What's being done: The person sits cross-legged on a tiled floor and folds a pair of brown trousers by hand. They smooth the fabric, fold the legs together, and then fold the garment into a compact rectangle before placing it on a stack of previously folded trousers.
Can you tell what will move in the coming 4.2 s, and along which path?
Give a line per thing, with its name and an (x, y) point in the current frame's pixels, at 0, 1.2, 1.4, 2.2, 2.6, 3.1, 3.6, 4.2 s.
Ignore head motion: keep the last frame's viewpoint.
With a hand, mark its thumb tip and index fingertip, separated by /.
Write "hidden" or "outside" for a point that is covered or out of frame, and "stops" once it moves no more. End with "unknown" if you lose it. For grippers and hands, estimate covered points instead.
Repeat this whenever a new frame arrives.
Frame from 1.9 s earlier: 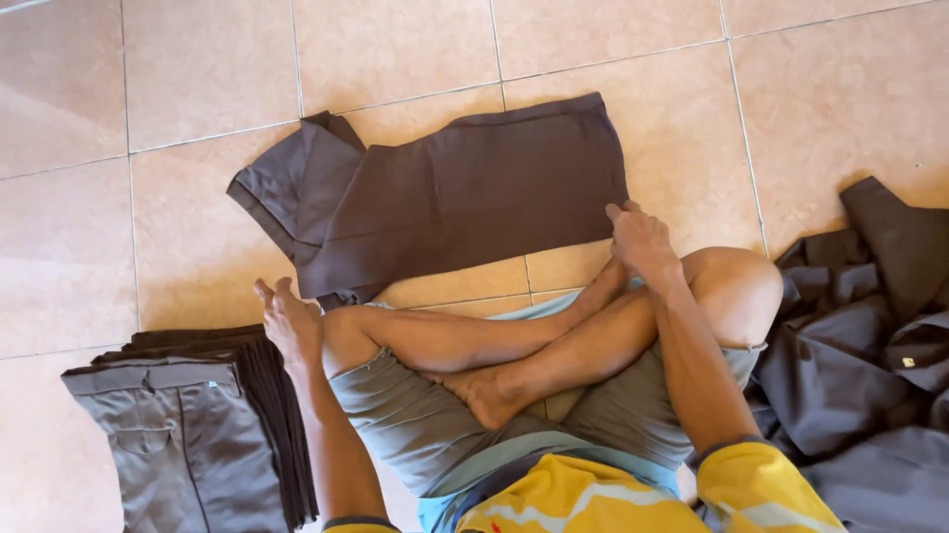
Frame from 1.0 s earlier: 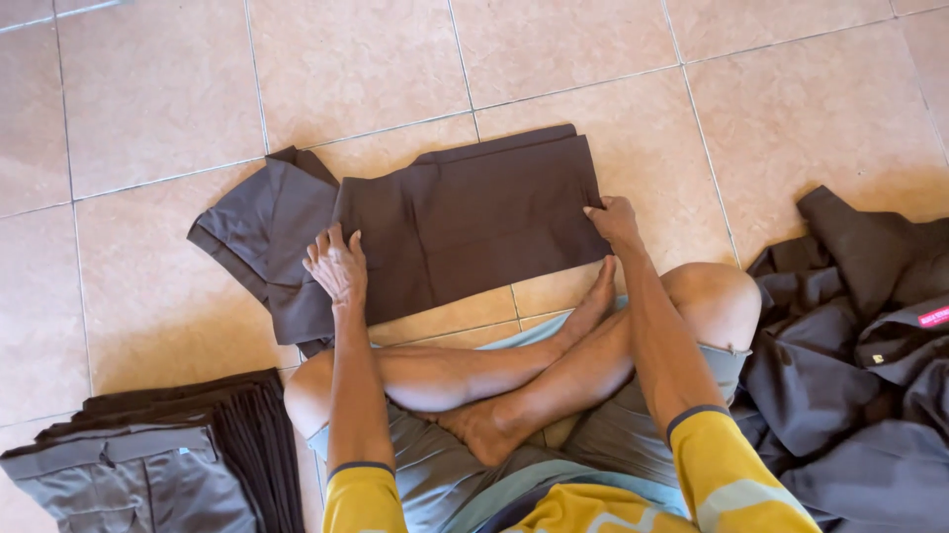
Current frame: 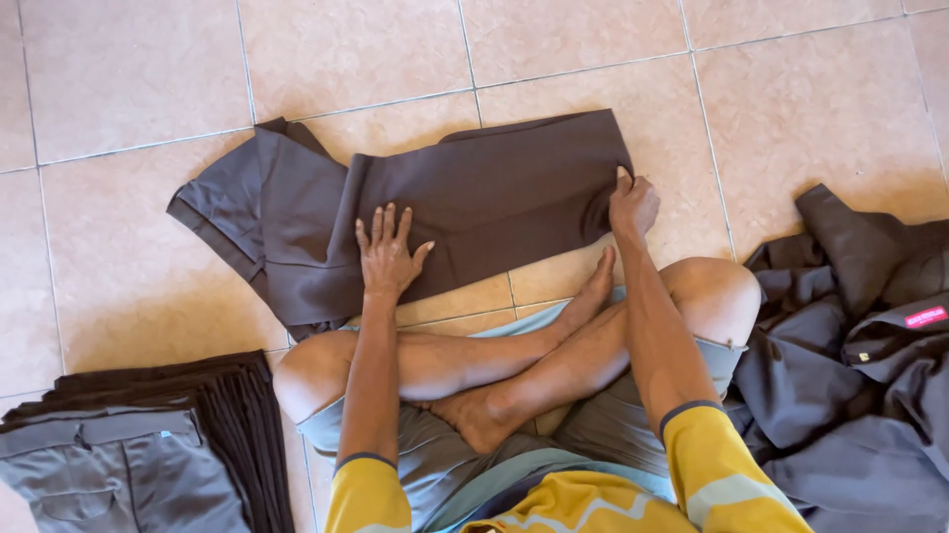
brown trousers: (415, 212) (356, 232) (338, 218) (377, 213) (374, 217) (387, 209) stops
left hand: (430, 238)/(402, 211) (358, 275)/(354, 280) (287, 224)/(279, 232) (343, 276)/(328, 293) (335, 277)/(326, 298) (392, 256)/(366, 236) (444, 261)/(408, 233) (444, 258)/(413, 233)
right hand: (614, 178)/(619, 195) (668, 142)/(669, 149) (633, 130)/(637, 141) (602, 200)/(605, 200) (584, 187)/(609, 198) (605, 178)/(614, 187) (597, 168)/(620, 168) (620, 179)/(632, 180)

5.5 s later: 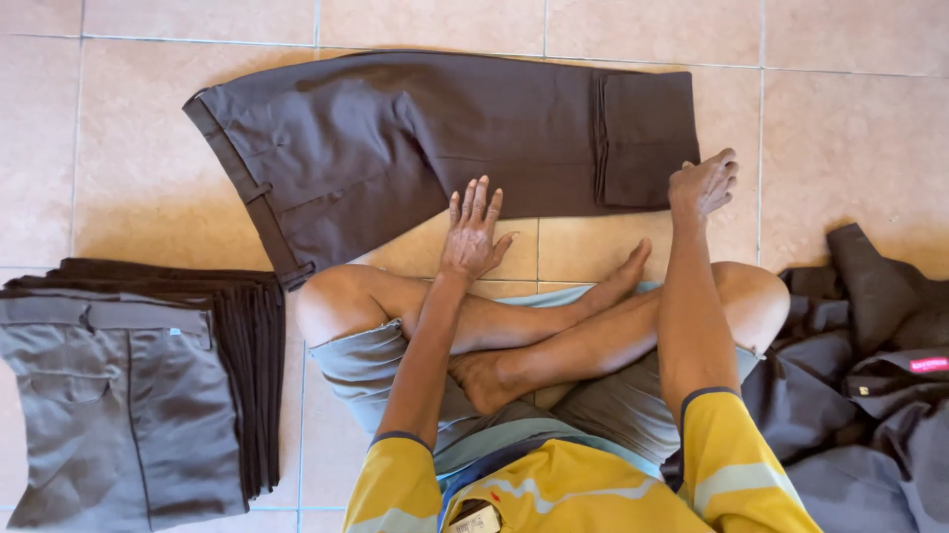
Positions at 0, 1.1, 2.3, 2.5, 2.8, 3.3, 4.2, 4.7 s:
brown trousers: (437, 145) (458, 158) (420, 163) (472, 167) (463, 163) (469, 157) (475, 166) (519, 172)
left hand: (513, 238)/(501, 191) (415, 232)/(411, 233) (457, 210)/(444, 200) (464, 207)/(445, 193) (443, 213)/(430, 191) (496, 179)/(488, 174) (480, 196)/(463, 178) (526, 218)/(522, 206)
right hand: (686, 166)/(714, 159) (620, 208)/(629, 194) (624, 168)/(627, 172) (670, 174)/(677, 178) (655, 174)/(670, 184) (649, 170)/(664, 182) (650, 166)/(658, 165) (721, 135)/(730, 149)

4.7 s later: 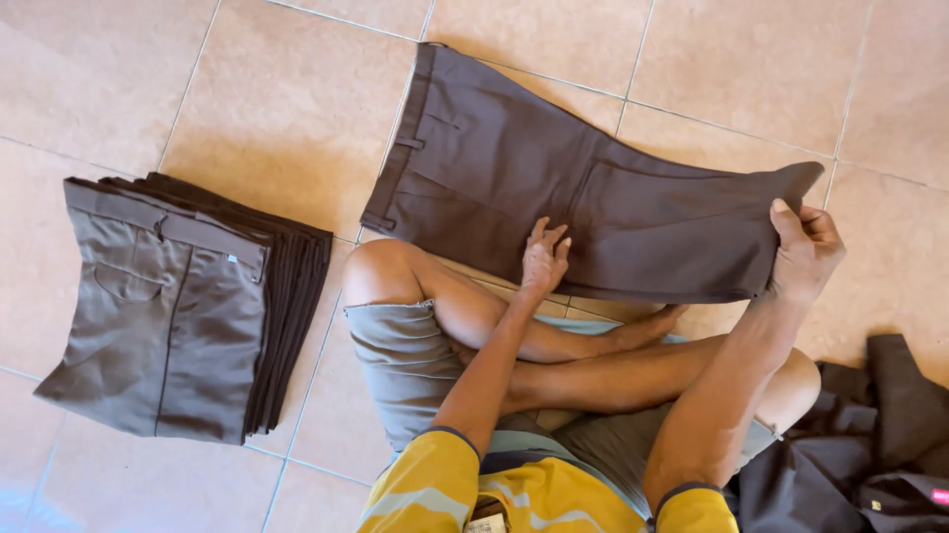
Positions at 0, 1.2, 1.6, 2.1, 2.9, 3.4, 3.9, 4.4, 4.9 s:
brown trousers: (571, 192) (552, 170) (548, 176) (547, 183) (496, 71) (545, 156) (540, 169) (549, 169) (588, 167)
left hand: (565, 239)/(565, 227) (474, 193)/(464, 193) (450, 200)/(441, 201) (468, 182)/(447, 182) (517, 84)/(533, 61) (552, 255)/(550, 238) (477, 235)/(464, 219) (492, 235)/(478, 230) (464, 204)/(450, 197)
right hand: (777, 200)/(782, 215) (635, 218)/(637, 234) (620, 227)/(634, 236) (617, 230)/(633, 238) (615, 226)/(628, 242) (613, 230)/(619, 240) (551, 251)/(559, 265) (574, 250)/(586, 256) (628, 237)/(669, 224)

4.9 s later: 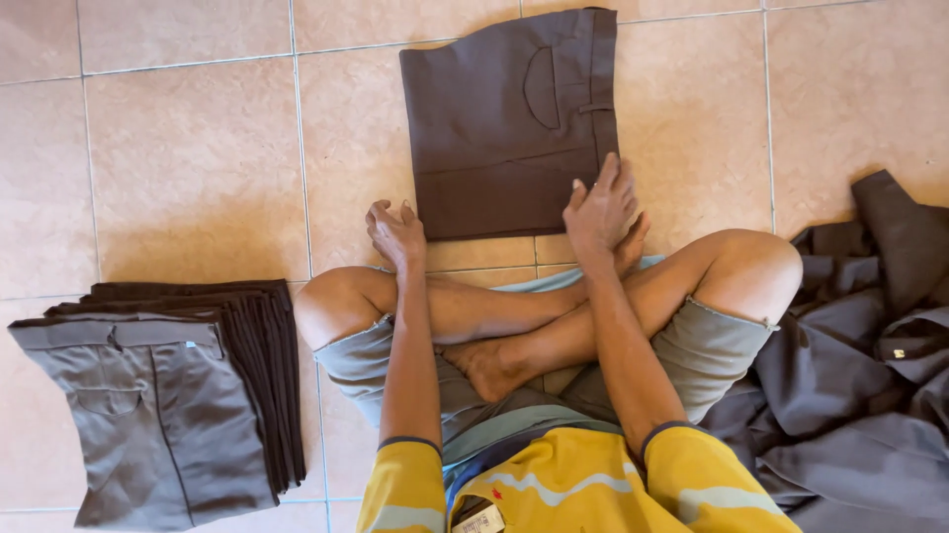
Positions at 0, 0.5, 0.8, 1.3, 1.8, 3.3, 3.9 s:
brown trousers: (512, 129) (508, 140) (508, 138) (506, 140) (499, 136) (477, 158) (477, 158)
left hand: (407, 209)/(391, 207) (436, 234)/(439, 233) (382, 160)/(374, 174) (379, 164)/(352, 171) (530, 213)/(491, 179) (483, 207)/(436, 167) (470, 202)/(436, 167)
right hand: (576, 186)/(612, 159) (549, 205)/(558, 169) (504, 262)/(492, 246) (511, 260)/(492, 249) (556, 215)/(551, 203) (512, 191)/(548, 153) (521, 194)/(539, 166)

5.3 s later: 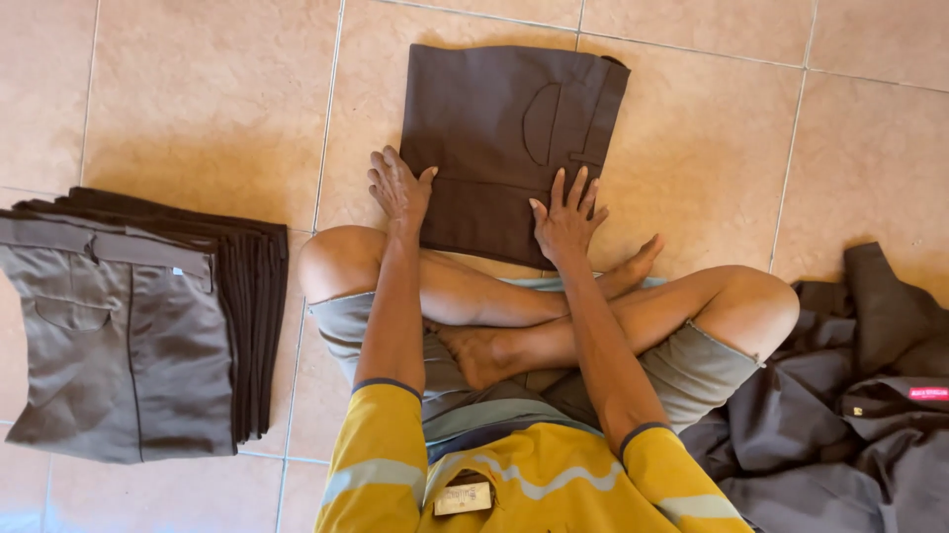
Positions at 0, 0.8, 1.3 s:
brown trousers: (507, 148) (508, 152) (470, 152)
left hand: (434, 174)/(391, 155) (432, 171)/(403, 166) (382, 171)/(372, 165)
right hand: (532, 201)/(562, 173) (559, 180)/(595, 181) (546, 141)/(558, 130)

